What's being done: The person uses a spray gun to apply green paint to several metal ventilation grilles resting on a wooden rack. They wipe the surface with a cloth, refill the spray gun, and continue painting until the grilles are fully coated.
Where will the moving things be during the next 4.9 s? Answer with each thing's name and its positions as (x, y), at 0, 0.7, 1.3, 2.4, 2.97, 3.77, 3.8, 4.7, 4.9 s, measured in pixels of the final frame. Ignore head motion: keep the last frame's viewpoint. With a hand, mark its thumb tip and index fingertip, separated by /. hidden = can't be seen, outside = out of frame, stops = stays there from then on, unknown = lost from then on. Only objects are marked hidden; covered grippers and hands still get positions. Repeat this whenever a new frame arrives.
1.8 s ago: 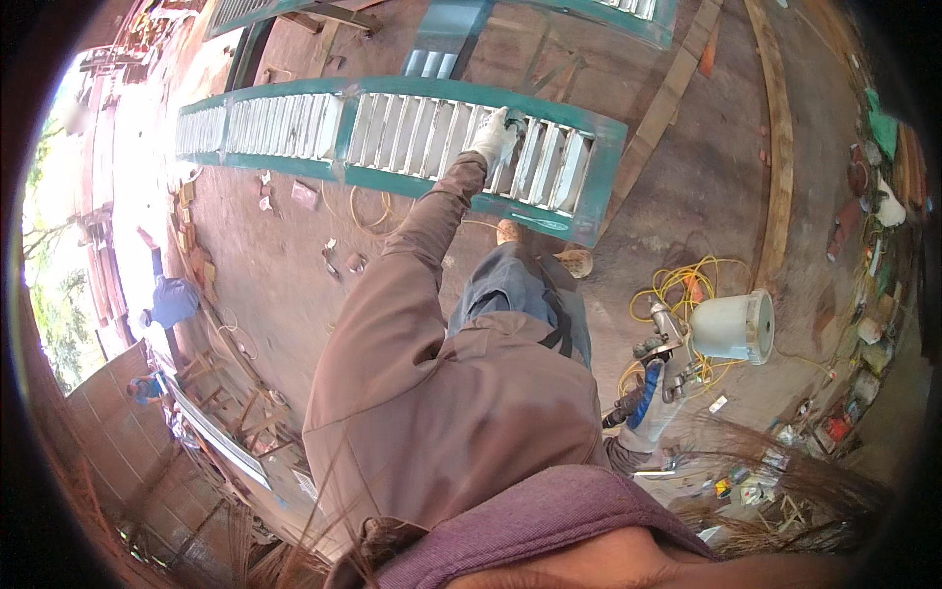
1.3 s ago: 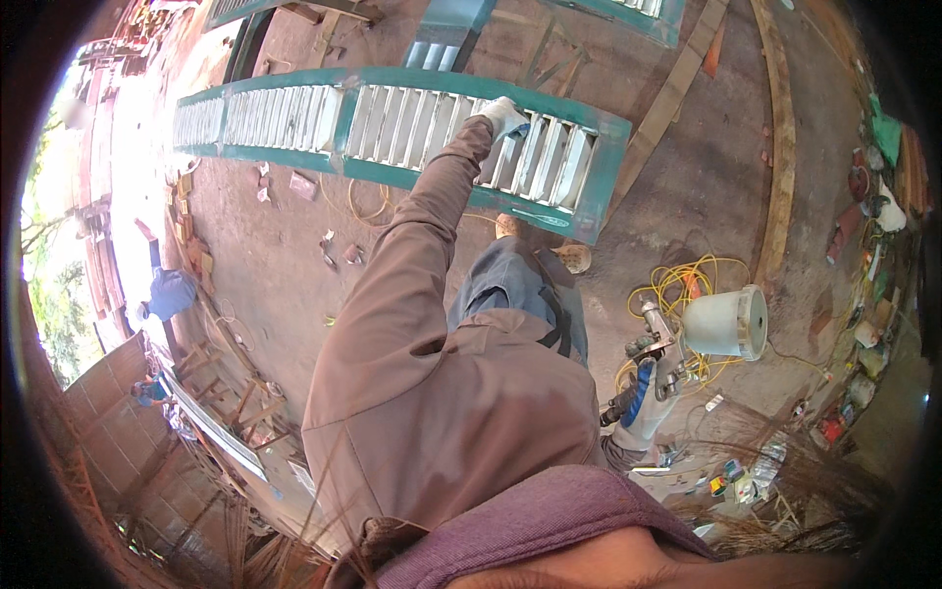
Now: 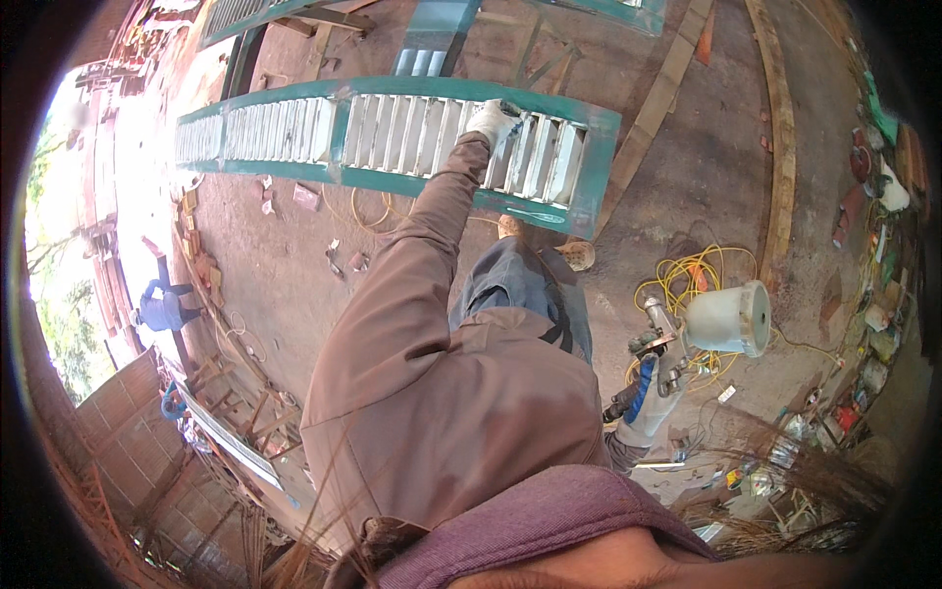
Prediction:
spray gun with paint cup: (692, 330) (685, 328) (685, 351) (647, 300) (651, 308) (576, 184) (579, 176) (579, 137) (579, 129)
small gray-blue wiping cloth: (511, 112) (516, 113) (493, 147) hidden hidden hidden hidden hidden hidden
left hand: (518, 118)/(512, 111) (528, 113)/(505, 109) (486, 128)/(490, 125) (525, 135)/(529, 121) (538, 119)/(531, 112) (458, 286)/(453, 283) (458, 282)/(453, 279) (466, 202)/(463, 205) (439, 225)/(438, 227)
right hand: (650, 356)/(661, 345) (642, 356)/(648, 351) (646, 367)/(654, 362) (602, 337)/(613, 326) (607, 343)/(627, 337) (571, 224)/(577, 195) (570, 214)/(574, 189) (541, 160)/(547, 145) (545, 173)/(550, 156)

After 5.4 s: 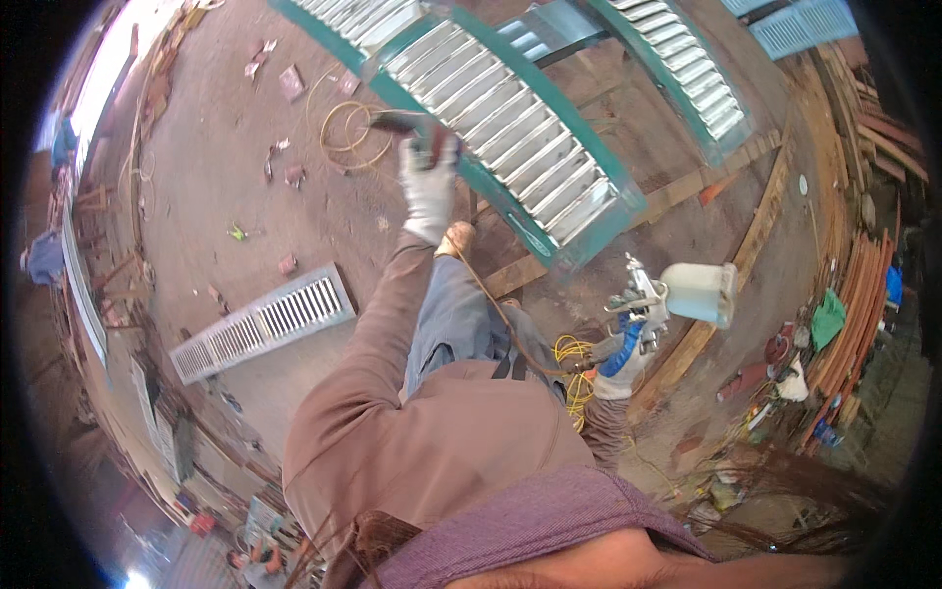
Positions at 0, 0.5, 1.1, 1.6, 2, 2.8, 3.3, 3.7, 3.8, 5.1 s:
spray gun with paint cup: (665, 299) (677, 380) (678, 374) (664, 371) (654, 369) (645, 347) (643, 368) (640, 355) (641, 360) (635, 366)
flat wide scraper: (412, 130) (577, 122) (576, 119) (566, 128) (573, 122) (562, 131) (561, 125) (544, 142) (527, 123) (542, 107)
left hand: (451, 143)/(432, 135) (554, 165)/(557, 151) (552, 166)/(558, 154) (547, 164)/(553, 155) (549, 160)/(555, 154) (544, 162)/(549, 157) (542, 163)/(549, 159) (523, 170)/(530, 161) (522, 166)/(525, 156) (541, 143)/(542, 134)
right hand: (641, 318)/(644, 299) (643, 383)/(645, 378) (640, 384)/(650, 376) (626, 382)/(635, 375) (613, 379)/(620, 375) (603, 367)/(611, 360) (596, 377)/(605, 373) (599, 370)/(607, 362) (596, 369)/(603, 362) (586, 371)/(596, 370)

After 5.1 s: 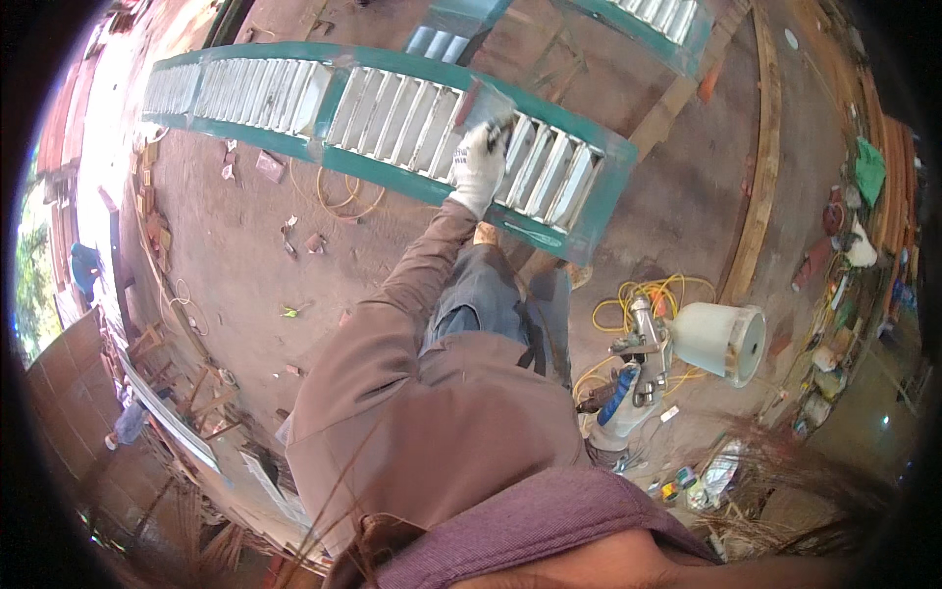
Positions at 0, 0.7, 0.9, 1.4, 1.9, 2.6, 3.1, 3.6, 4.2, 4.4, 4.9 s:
spray gun with paint cup: (679, 342) (675, 346) (673, 343) (668, 347) (663, 363) (658, 362) (656, 354) (656, 344) (570, 149) (607, 114) (615, 178)
flat wide scraper: (486, 110) (490, 113) (492, 116) (495, 111) (489, 95) (474, 101) (491, 84) (492, 97) (335, 288) (378, 318) (424, 318)
left hand: (508, 140)/(505, 129) (514, 141)/(505, 135) (516, 141)/(507, 140) (518, 141)/(512, 136) (517, 134)/(508, 127) (502, 132)/(500, 132) (517, 137)/(520, 127) (514, 146)/(517, 136) (344, 298)/(321, 292) (384, 317)/(351, 316) (517, 272)/(500, 238)
right hand: (629, 364)/(641, 355) (632, 366)/(637, 358) (632, 365)/(642, 356) (620, 370)/(632, 360) (622, 378)/(629, 372) (620, 379)/(624, 374) (616, 374)/(623, 367) (614, 367)/(628, 352) (548, 191)/(559, 164) (575, 148)/(583, 128) (601, 231)/(598, 201)

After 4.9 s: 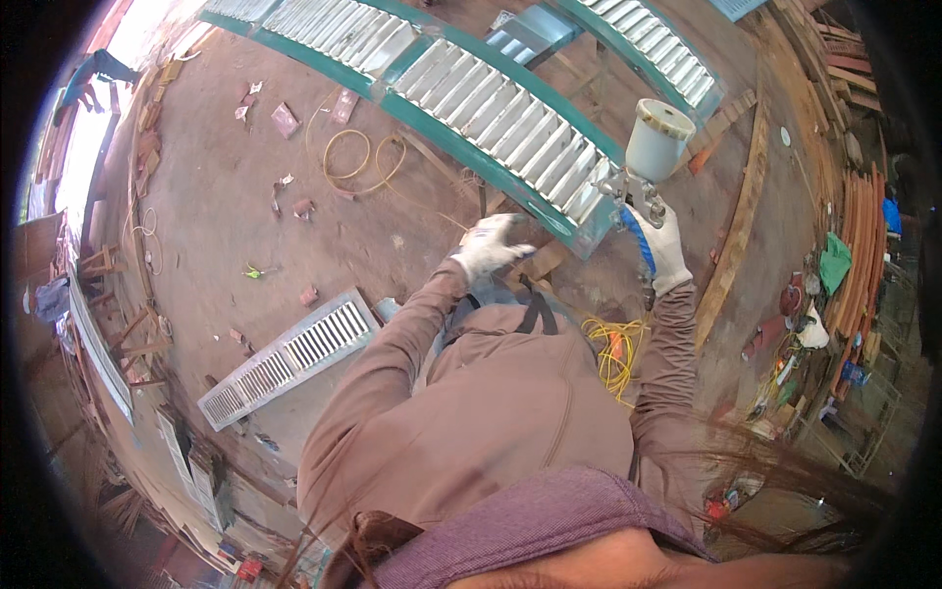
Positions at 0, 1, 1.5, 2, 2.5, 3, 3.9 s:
spray gun with paint cup: (645, 169) (751, 231) (715, 273) (757, 212) (716, 248) (749, 245) (653, 277)
left hand: (527, 252)/(516, 221) (494, 335)/(486, 330) (506, 330)/(500, 325) (498, 333)/(493, 327) (496, 335)/(490, 330) (499, 338)/(493, 331) (593, 270)/(616, 278)
right hand: (627, 207)/(627, 187) (732, 264)/(735, 241) (705, 315)/(704, 284) (737, 247)/(742, 226) (712, 290)/(711, 261) (732, 282)/(737, 256) (642, 327)/(651, 303)

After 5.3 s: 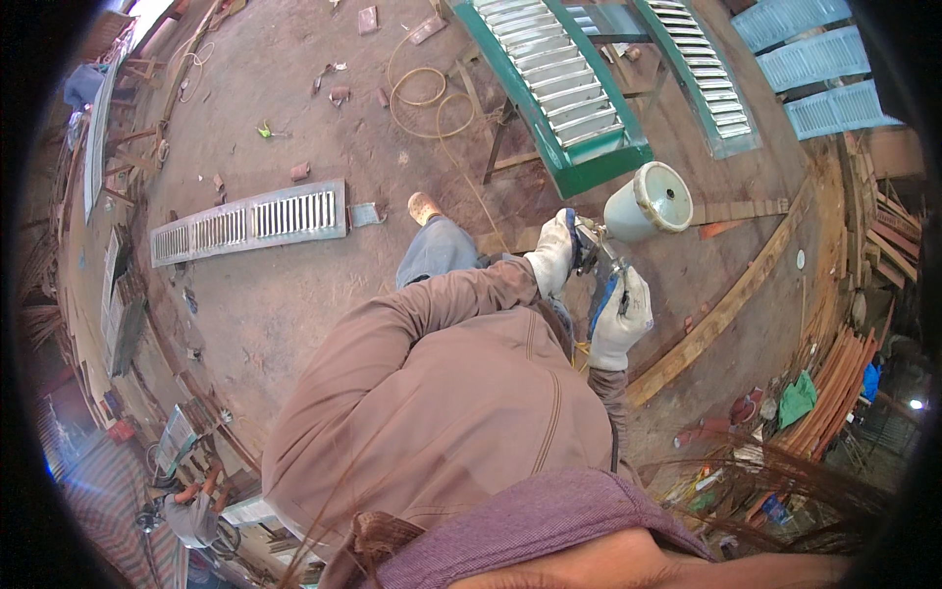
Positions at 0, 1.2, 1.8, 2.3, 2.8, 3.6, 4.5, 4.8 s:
spray gun with paint cup: (618, 228) (612, 232) (702, 180) (714, 140) (650, 123) (639, 107) (631, 95) (657, 66)
small gray-blue wiping cloth: hidden hidden hidden hidden (409, 213) (405, 176) (390, 157) (382, 149)
thin amber air hose: (431, 110) (431, 110) (430, 111) (396, 259) (421, 264) (421, 242) (410, 228) (403, 220)
left hand: (568, 207)/(585, 221) (566, 203)/(580, 214) (629, 317)/(645, 301) (389, 235)/(380, 238) (410, 211)/(400, 218) (406, 175)/(397, 179) (389, 158)/(382, 160) (383, 149)/(376, 151)
right hand: (621, 278)/(627, 263) (600, 289)/(613, 255) (679, 214)/(683, 189) (701, 183)/(704, 164) (646, 156)/(650, 144) (631, 141)/(631, 130) (621, 124)/(626, 121) (638, 91)/(652, 82)

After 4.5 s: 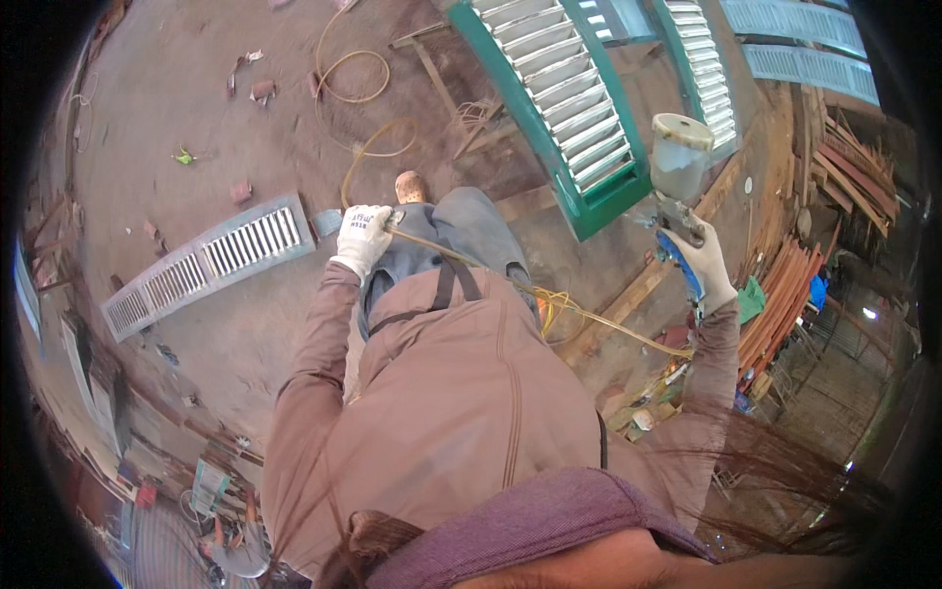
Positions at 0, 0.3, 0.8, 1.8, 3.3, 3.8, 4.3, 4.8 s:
spray gun with paint cup: (674, 188) (700, 150) (664, 161) (658, 123) (640, 100) (679, 82) (623, 79) (667, 59)
small gray-blue wiping cloth: (396, 218) (386, 212) (386, 205) (405, 197) (359, 165) (345, 170) (346, 168) (338, 168)
thin amber air hose: (391, 231) (381, 224) (383, 217) (401, 210) (359, 178) (346, 183) stops
left hand: (396, 219)/(387, 221) (387, 212)/(378, 214) (386, 209)/(380, 207) (407, 197)/(398, 200) (360, 164)/(350, 170) (350, 168)/(337, 176) (347, 167)/(336, 173) (341, 166)/(330, 173)
right hand: (664, 228)/(663, 212) (678, 178)/(690, 162) (655, 199)/(653, 176) (654, 163)/(665, 142) (631, 133)/(636, 118) (654, 112)/(667, 98) (614, 114)/(630, 99) (641, 88)/(653, 74)

